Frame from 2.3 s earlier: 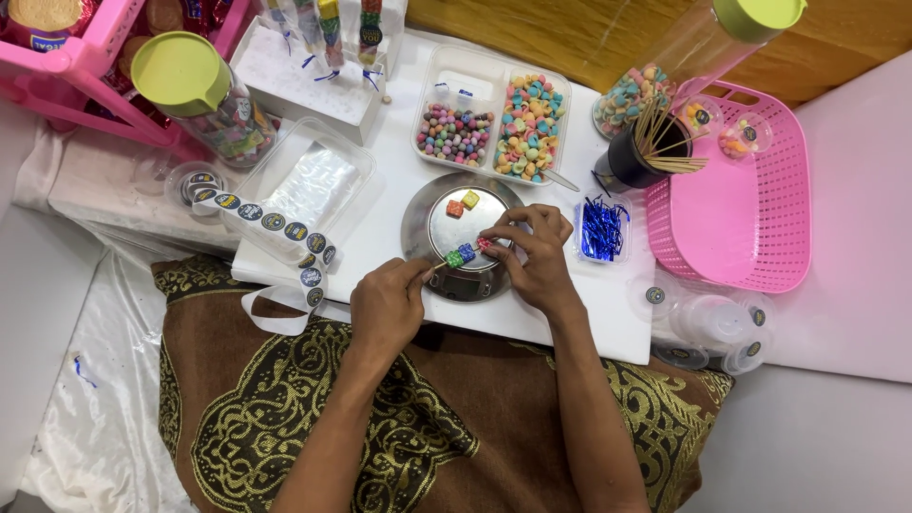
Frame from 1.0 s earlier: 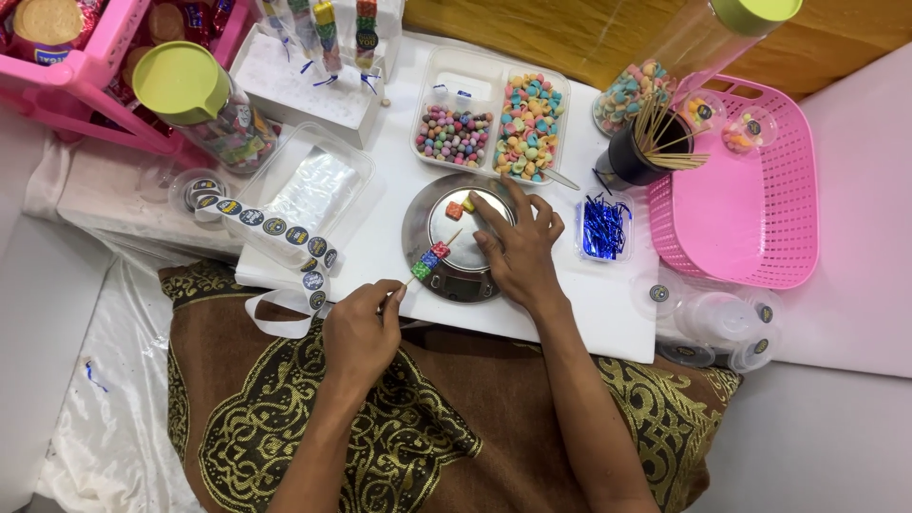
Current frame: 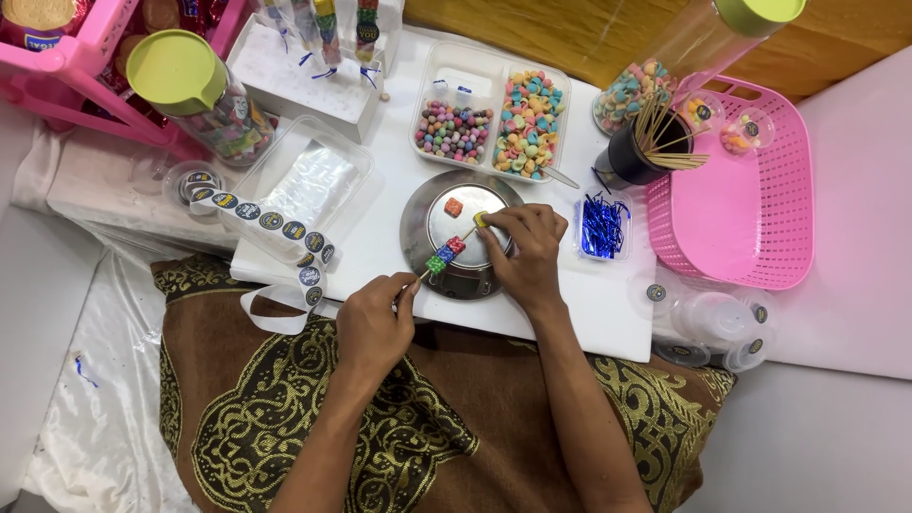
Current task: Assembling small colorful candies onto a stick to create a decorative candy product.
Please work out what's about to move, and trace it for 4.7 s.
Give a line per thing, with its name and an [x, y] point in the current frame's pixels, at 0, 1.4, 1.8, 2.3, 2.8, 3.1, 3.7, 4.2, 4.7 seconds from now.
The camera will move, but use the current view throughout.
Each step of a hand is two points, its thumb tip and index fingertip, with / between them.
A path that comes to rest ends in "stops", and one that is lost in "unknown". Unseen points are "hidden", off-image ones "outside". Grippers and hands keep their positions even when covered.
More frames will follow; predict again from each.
wooden skewer with colorful candies: [440, 261] [450, 250] [444, 249] [445, 252] [445, 252] [409, 243] [412, 245] [429, 251] [447, 249]
red candy cube: [456, 245] [466, 235] [459, 235] [457, 239] [457, 240] [419, 228] [423, 231] [439, 239] [459, 237]
yellow candy cube: [480, 219] [474, 225] [468, 225] [466, 229] [466, 230] [427, 217] [431, 219] [449, 228] [468, 227]
orange candy cube: [453, 207] [453, 207] [453, 207] [453, 207] [453, 207] [453, 207] [460, 198] [486, 214] [491, 210]
left hand: [411, 283]/[414, 283] [424, 273]/[428, 268] [416, 272]/[425, 264] [418, 279]/[424, 274] [417, 277]/[422, 276] [382, 271]/[385, 270] [387, 273]/[390, 271] [401, 276]/[403, 275] [419, 273]/[423, 270]
right hand: [482, 226]/[485, 219] [479, 231]/[478, 225] [482, 233]/[476, 227] [488, 233]/[483, 216] [485, 235]/[483, 214] [480, 234]/[480, 206] [469, 234]/[471, 196] [482, 223]/[486, 214] [492, 215]/[492, 209]

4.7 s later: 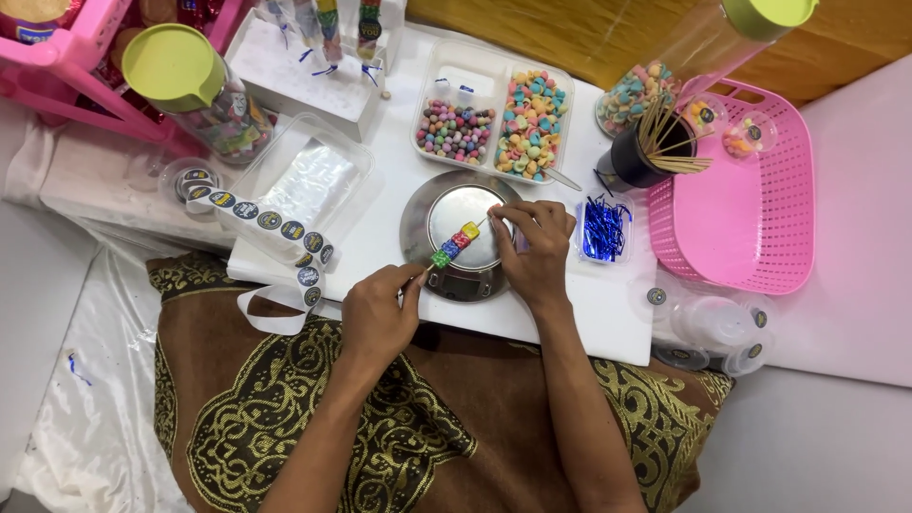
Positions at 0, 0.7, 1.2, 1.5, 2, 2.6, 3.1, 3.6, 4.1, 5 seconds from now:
wooden skewer with colorful candies: [449, 251] [458, 248] [458, 246] [458, 246] [457, 246] [457, 232] [456, 229] [456, 228] [464, 234] [526, 217]
red candy cube: [460, 239] [468, 238] [466, 238] [467, 237] [466, 237] [467, 222] [468, 221] [468, 219] [473, 226] [522, 210]
yellow candy cube: [470, 229] [478, 229] [477, 229] [477, 229] [476, 227] [477, 213] [478, 212] [479, 212] [482, 217] [514, 195]
orange candy cube: [493, 212] [487, 219] [485, 220] [487, 220] [486, 217] [486, 204] [490, 204] [490, 206] [493, 209] [506, 179]
left hand: [420, 275]/[424, 272] [426, 273]/[431, 268] [426, 272]/[429, 269] [427, 273]/[430, 270] [426, 273]/[429, 269] [424, 255]/[426, 253] [428, 253]/[425, 251] [422, 242]/[420, 251] [437, 257]/[438, 263] [417, 220]/[409, 206]
right hand: [494, 217]/[494, 212] [491, 224]/[487, 221] [498, 230]/[490, 215] [497, 229]/[490, 213] [501, 227]/[495, 210] [509, 222]/[510, 197] [505, 223]/[507, 200] [508, 225]/[516, 194] [511, 223]/[520, 209] [550, 244]/[548, 276]

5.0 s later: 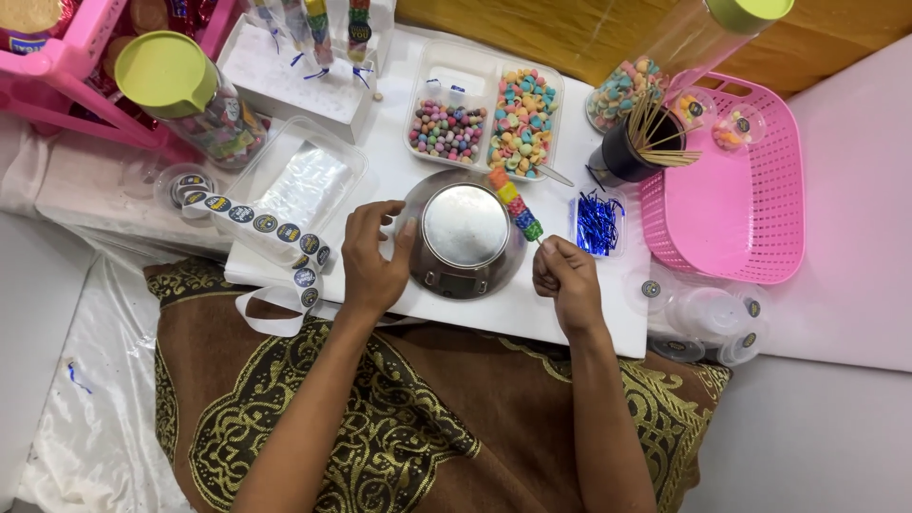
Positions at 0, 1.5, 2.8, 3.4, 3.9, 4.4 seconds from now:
wooden skewer with colorful candies: [520, 214] [483, 226] [483, 221] [484, 219] [487, 223] [526, 205]
red candy cube: [516, 207] [475, 220] [472, 217] [474, 215] [477, 218] [497, 214]
yellow candy cube: [507, 192] [463, 212] [459, 211] [460, 209] [465, 212] [492, 204]
orange candy cube: [499, 177] [453, 203] [447, 205] [448, 204] [453, 205] [486, 194]
left hand: [412, 219]/[404, 206] [396, 219]/[396, 211] [399, 224]/[403, 217] [350, 181]/[345, 186] [338, 174]/[341, 169] [369, 199]/[378, 176]
right hand: [544, 240]/[543, 271] [514, 245]/[516, 275] [526, 234]/[517, 252] [522, 232]/[516, 246] [524, 235]/[519, 250] [536, 241]/[528, 247]

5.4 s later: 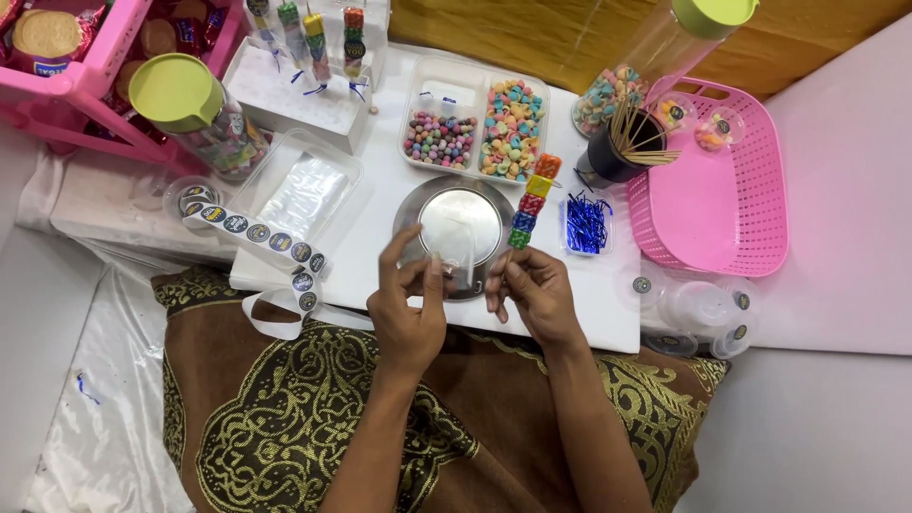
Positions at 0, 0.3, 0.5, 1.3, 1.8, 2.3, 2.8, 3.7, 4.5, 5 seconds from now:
wooden skewer with colorful candies: [526, 218] [502, 228] [487, 238] [493, 251] [487, 256] [481, 261] [487, 270] stops
red candy cube: [530, 204] [503, 214] [488, 225] [498, 238] [490, 246] [486, 253] [494, 265] [499, 271] [500, 268] [499, 263]
yellow candy cube: [539, 185] [508, 195] [491, 207] [502, 227] [496, 231] [494, 239] [506, 254] [510, 260] [510, 256] [509, 253]
orange candy cube: [547, 167] [512, 175] [494, 186] [507, 217] [504, 213] [504, 224] [518, 243] [522, 249] [521, 243] [520, 242]
small clear plastic bag: [453, 254] [476, 270] [491, 264] [542, 245] [574, 233] [566, 222] [578, 229] [569, 216] [547, 222] [525, 240]
left hand: [429, 263]/[419, 229] [455, 268]/[479, 258] [483, 276]/[483, 256] [493, 284]/[495, 272] [481, 281]/[481, 271] [472, 283]/[473, 277] [473, 292]/[474, 286] [476, 299]/[478, 294] [478, 295]/[481, 291] [478, 292]/[479, 288]
right hand: [506, 263]/[494, 269] [495, 275]/[483, 282] [481, 283]/[475, 293] [550, 236]/[542, 227] [569, 225]/[562, 223] [562, 225]/[557, 211] [567, 223]/[556, 216] [543, 236]/[537, 224] [516, 248]/[517, 247] [505, 255]/[507, 248]

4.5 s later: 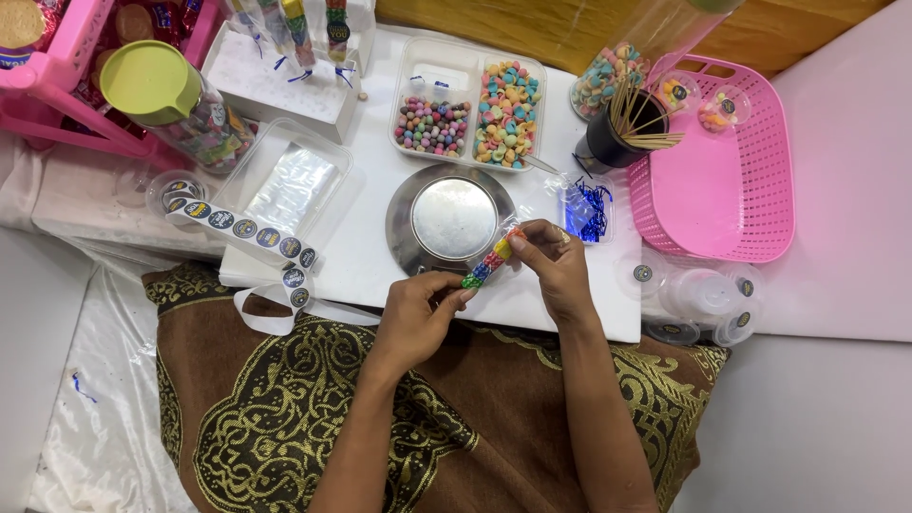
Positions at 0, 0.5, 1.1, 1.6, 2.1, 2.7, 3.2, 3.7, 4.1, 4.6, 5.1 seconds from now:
wooden skewer with colorful candies: [483, 269] [482, 266] [494, 253] [513, 238] [512, 224] [505, 231] [506, 236] [515, 217] [509, 222] [512, 222] [478, 245]
red candy cube: [493, 261] [492, 256] [504, 241] [520, 233] [517, 213] [511, 221] [514, 227] [520, 205] [515, 208] [520, 208] [480, 234]
yellow candy cube: [503, 248] [502, 245] [514, 231] [532, 220] [526, 199] [520, 205] [525, 213] [528, 189] [523, 192] [529, 192] [485, 217]
orange candy cube: [514, 235] [513, 234] [525, 220] [544, 208] [534, 184] [529, 188] [536, 198] [535, 174] [531, 175] [538, 176] [489, 199]
small clear plastic bag: [542, 212] [519, 231] [517, 231] [523, 227] [515, 219] [509, 222] [512, 229] [517, 212] [513, 213] [517, 214] [479, 225]
left hand: [471, 289]/[473, 285] [470, 286]/[472, 282] [460, 284]/[468, 278] [466, 285]/[473, 282] [482, 283]/[488, 281] [481, 281]/[482, 283] [479, 280]/[478, 280] [487, 285]/[492, 274] [483, 287]/[488, 284] [486, 285]/[491, 283] [470, 278]/[465, 261]
right hand: [510, 240]/[511, 239] [498, 247]/[500, 239] [492, 247]/[493, 240] [493, 246]/[492, 236] [486, 254]/[483, 245] [482, 265]/[487, 264] [475, 270]/[484, 270] [488, 255]/[492, 260] [480, 261]/[485, 264] [479, 263]/[485, 269] [460, 285]/[463, 288]

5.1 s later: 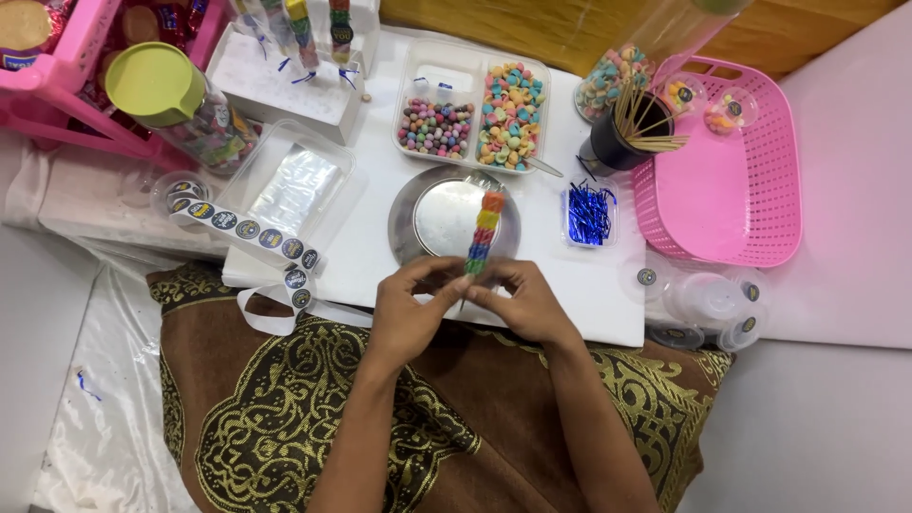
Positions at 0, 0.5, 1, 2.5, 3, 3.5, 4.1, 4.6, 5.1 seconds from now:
wooden skewer with colorful candies: [480, 248] [465, 254] [467, 252] [481, 238] [461, 242] [436, 233] [476, 245] [494, 237] [502, 236]
red candy cube: [483, 237] [467, 245] [467, 243] [483, 228] [459, 234] [432, 223] [479, 235] [499, 229] [510, 227]
yellow candy cube: [487, 219] [470, 230] [468, 228] [487, 214] [458, 218] [426, 209] [483, 218] [509, 213] [521, 213]
orange candy cube: [492, 202] [473, 213] [469, 209] [491, 196] [456, 200] [420, 193] [487, 201] [518, 196] [532, 200]
small clear plastic bag: [482, 228] [467, 238] [467, 236] [481, 227] [459, 229] [430, 223] [477, 231] [498, 226] [507, 227]
left hand: [472, 281]/[467, 264] [472, 280]/[461, 268] [472, 277]/[459, 267] [474, 270]/[457, 253] [472, 274]/[466, 260] [454, 257]/[446, 245] [466, 280]/[469, 267] [468, 278]/[473, 256] [472, 273]/[470, 255]
right hand: [462, 288]/[466, 291] [456, 292]/[462, 289] [464, 289]/[464, 279] [466, 272]/[470, 265] [466, 278]/[464, 270] [459, 272]/[457, 254] [461, 273]/[460, 263] [470, 264]/[477, 253] [472, 262]/[479, 253]

